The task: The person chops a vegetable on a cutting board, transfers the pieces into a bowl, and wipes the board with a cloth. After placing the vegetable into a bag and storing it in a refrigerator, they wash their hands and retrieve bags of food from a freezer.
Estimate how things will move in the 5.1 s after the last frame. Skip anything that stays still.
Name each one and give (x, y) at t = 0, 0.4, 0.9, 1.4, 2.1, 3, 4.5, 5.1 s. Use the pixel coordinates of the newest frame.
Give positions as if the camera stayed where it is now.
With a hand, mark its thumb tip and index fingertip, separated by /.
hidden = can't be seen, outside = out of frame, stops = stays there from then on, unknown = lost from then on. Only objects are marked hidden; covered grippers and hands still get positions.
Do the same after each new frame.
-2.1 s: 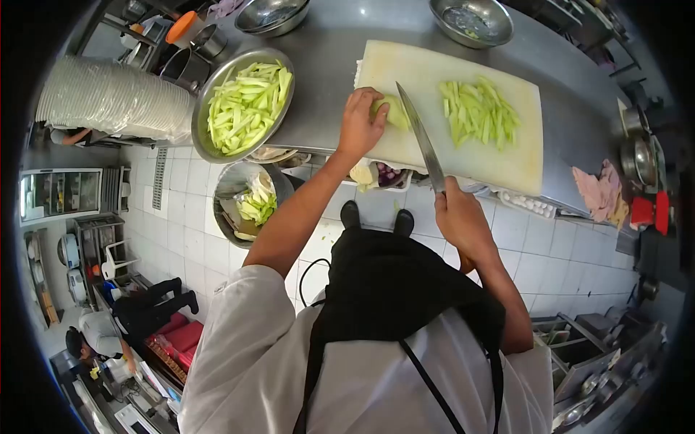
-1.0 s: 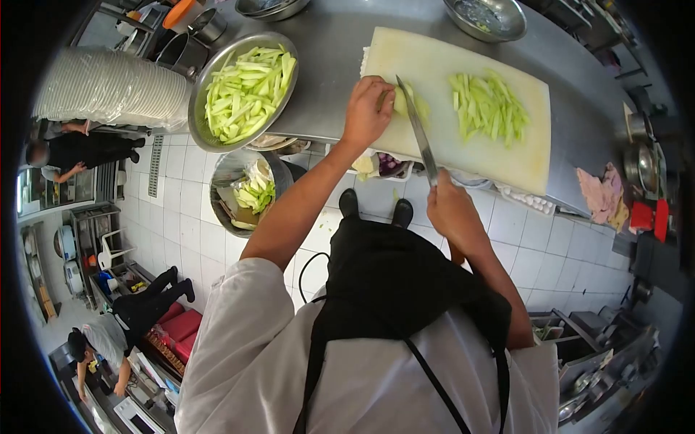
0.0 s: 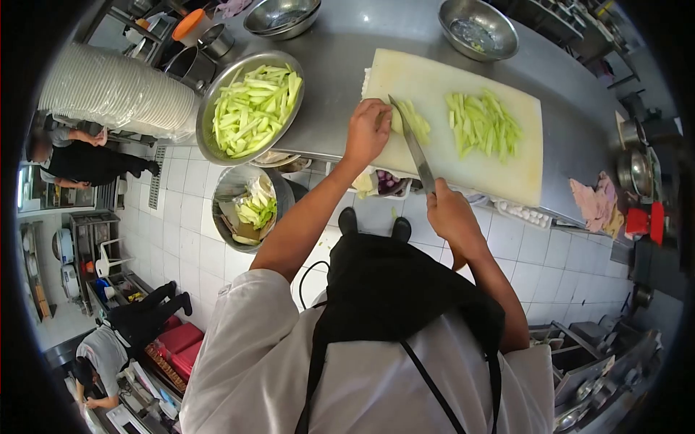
large knife with orange handle: (426, 174) (427, 173) (427, 170) (425, 172) (422, 171) (424, 175) (471, 195) (461, 190)
pale green vegetable piece: (404, 119) (401, 120) (403, 120) (402, 121) (399, 119) (400, 118) (428, 125) (420, 128)
left hand: (389, 111)/(388, 107) (387, 113)/(386, 109) (387, 116)/(386, 111) (386, 115)/(385, 111) (379, 114)/(381, 111) (384, 118)/(385, 114) (424, 135)/(424, 117) (417, 141)/(420, 123)
right hand: (432, 193)/(440, 190) (435, 199)/(442, 196) (436, 195)/(443, 191) (432, 199)/(441, 197) (432, 200)/(438, 196) (432, 206)/(440, 196) (474, 219)/(475, 216) (466, 219)/(469, 214)

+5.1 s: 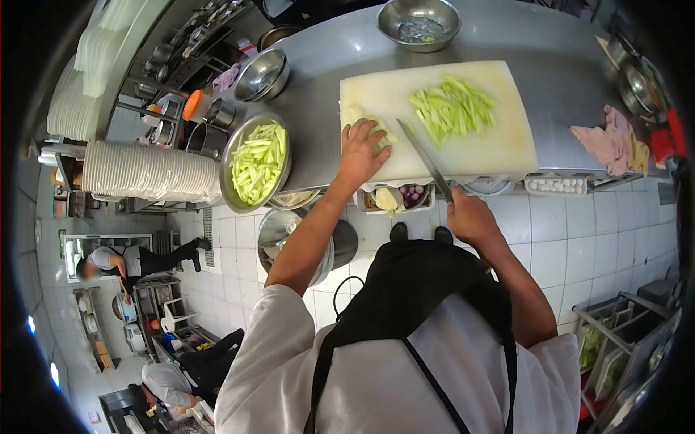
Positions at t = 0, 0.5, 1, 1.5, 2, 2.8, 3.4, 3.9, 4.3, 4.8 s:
large knife with orange handle: (439, 179) (421, 178) (421, 173) (428, 177) (429, 173) (435, 167) (431, 171) (442, 174) (433, 178) (431, 175)
pale green vegetable piece: (381, 137) (374, 137) (360, 135) (367, 139) (369, 124) (360, 134) stops
left hand: (388, 148)/(384, 132) (385, 144)/(379, 129) (371, 141)/(366, 125) (385, 152)/(382, 138) (383, 124)/(384, 120) (395, 131)/(396, 130) (360, 113)/(350, 106) (402, 129)/(413, 124) (392, 133)/(393, 131) (394, 133)/(397, 133)
right hand: (452, 205)/(457, 200) (437, 212)/(443, 209) (430, 204)/(439, 204) (437, 219)/(444, 218) (441, 207)/(447, 207) (450, 190)/(453, 183) (444, 199)/(451, 196) (451, 197)/(458, 194) (446, 208)/(453, 205) (442, 199)/(448, 194)

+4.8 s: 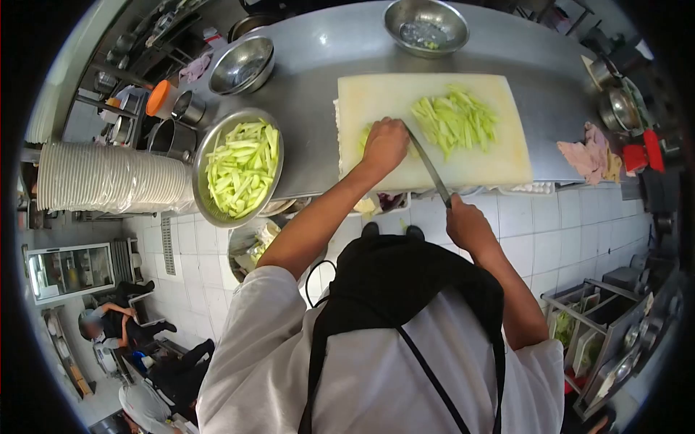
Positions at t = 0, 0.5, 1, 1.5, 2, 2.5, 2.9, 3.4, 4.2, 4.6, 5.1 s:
large knife with orange handle: (441, 188) (436, 189) (446, 190) (441, 190) (426, 185) stops
pale green vegetable piece: (367, 142) (370, 144) (387, 135) (393, 134) (390, 135) (396, 136) (399, 140) (391, 138) (380, 139) (384, 142) (390, 142)
left hand: (403, 142)/(405, 142) (363, 140)/(360, 131) (388, 142)/(386, 126) (398, 143)/(398, 129) (395, 133)/(395, 129) (392, 132)/(394, 129) (398, 135)/(399, 130) (391, 132)/(392, 127) (383, 144)/(379, 133) (390, 153)/(384, 136) (396, 151)/(391, 139)
right hand: (453, 211)/(456, 206) (450, 220)/(455, 214) (456, 216)/(461, 212) (449, 214)/(455, 213) (433, 209)/(440, 208) (434, 202)/(442, 201) (438, 206)/(445, 204) (437, 209)/(444, 206) (436, 202)/(444, 200) (437, 210)/(444, 207) (437, 208)/(443, 206)

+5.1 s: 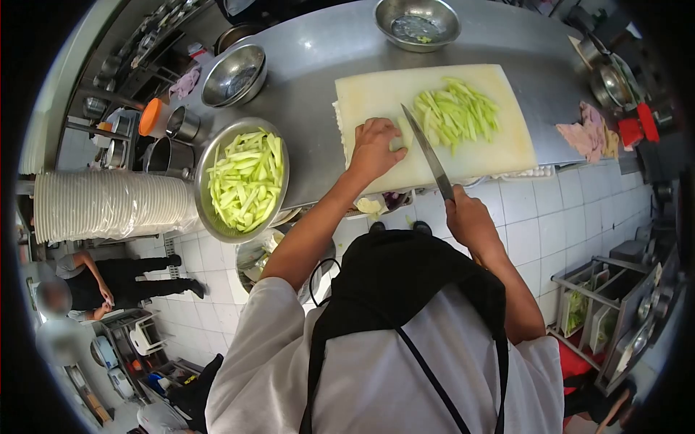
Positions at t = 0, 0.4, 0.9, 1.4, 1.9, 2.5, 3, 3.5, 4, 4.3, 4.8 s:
large knife with orange handle: (441, 177) (441, 180) (436, 174) (434, 183) (436, 184) (426, 190) (422, 188) (414, 174) (413, 174) (431, 168) (420, 187)
pale green vegetable piece: (396, 140) (400, 138) (396, 126) (380, 147) (385, 142) (383, 146) (379, 145) (374, 145) (372, 144) (375, 144) (366, 150)
left hand: (403, 149)/(397, 137) (409, 146)/(404, 140) (402, 128)/(400, 125) (377, 155)/(374, 137) (393, 147)/(384, 133) (379, 156)/(378, 150) (381, 153)/(380, 147) (377, 142)/(372, 137) (379, 143)/(375, 138) (379, 142)/(374, 136) (371, 157)/(366, 146)
right hand: (451, 203)/(456, 199) (452, 204)/(457, 202) (448, 192)/(449, 188) (448, 208)/(453, 204) (450, 210)/(455, 206) (439, 216)/(445, 214) (432, 216)/(439, 211) (426, 197)/(432, 188) (423, 193)/(429, 188) (437, 184)/(444, 180) (433, 207)/(437, 200)

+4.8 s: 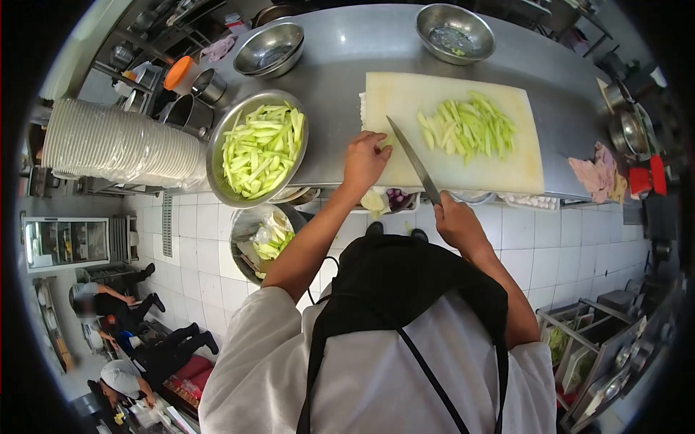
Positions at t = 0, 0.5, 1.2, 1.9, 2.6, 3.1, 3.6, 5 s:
large knife with orange handle: (429, 187) (453, 186) (458, 200) (449, 192) (484, 178) (533, 181) (526, 127) (530, 144)
large steel bowl of vegetable strips: (257, 148) (257, 148) (257, 148) (257, 148) (257, 148) (257, 148) (257, 148) (433, 252)
pale green vegetable piece: (384, 142) (407, 151) (401, 154) (410, 147) (432, 135) hidden hidden hidden
left hand: (388, 150)/(386, 138) (413, 158)/(411, 149) (405, 154)/(402, 148) (410, 147)/(411, 144) (439, 135)/(435, 125) (433, 112)/(429, 103) (309, 164)/(308, 168) (412, 290)/(414, 278)
right hand: (438, 208)/(443, 203) (462, 201)/(466, 200) (473, 226)/(475, 218) (465, 219)/(466, 211) (498, 212)/(504, 193) (535, 222)/(546, 210) (520, 146)/(533, 133) (485, 141)/(490, 127)

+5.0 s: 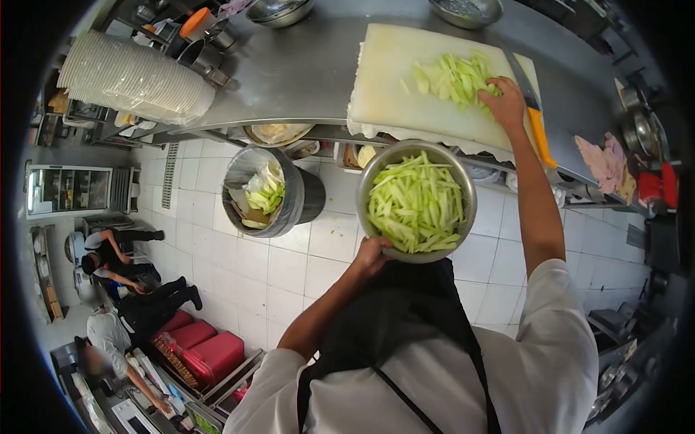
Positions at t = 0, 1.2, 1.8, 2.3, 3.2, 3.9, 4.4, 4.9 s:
large steel bowl of vegetable strips: (417, 202) (431, 183) (424, 184) (427, 184) (419, 182) (418, 179) (403, 202) (299, 191)
pile of green vegetable strips: (456, 80) (450, 80) (434, 80) (430, 83) (414, 81) (419, 160) hidden hidden
left hand: (391, 242)/(396, 232) (404, 219)/(409, 213) (401, 220)/(407, 212) (400, 222)/(402, 210) (394, 219)/(394, 209) (393, 217)/(397, 206) (377, 244)/(381, 232) (289, 254)/(295, 237)
right hand: (482, 93)/(489, 82) (463, 84)/(465, 70) (439, 164)/(448, 143) (417, 77)/(430, 59) (424, 100)/(435, 86) (420, 163)/(421, 154) (462, 170)/(460, 163) (535, 122)/(542, 113)

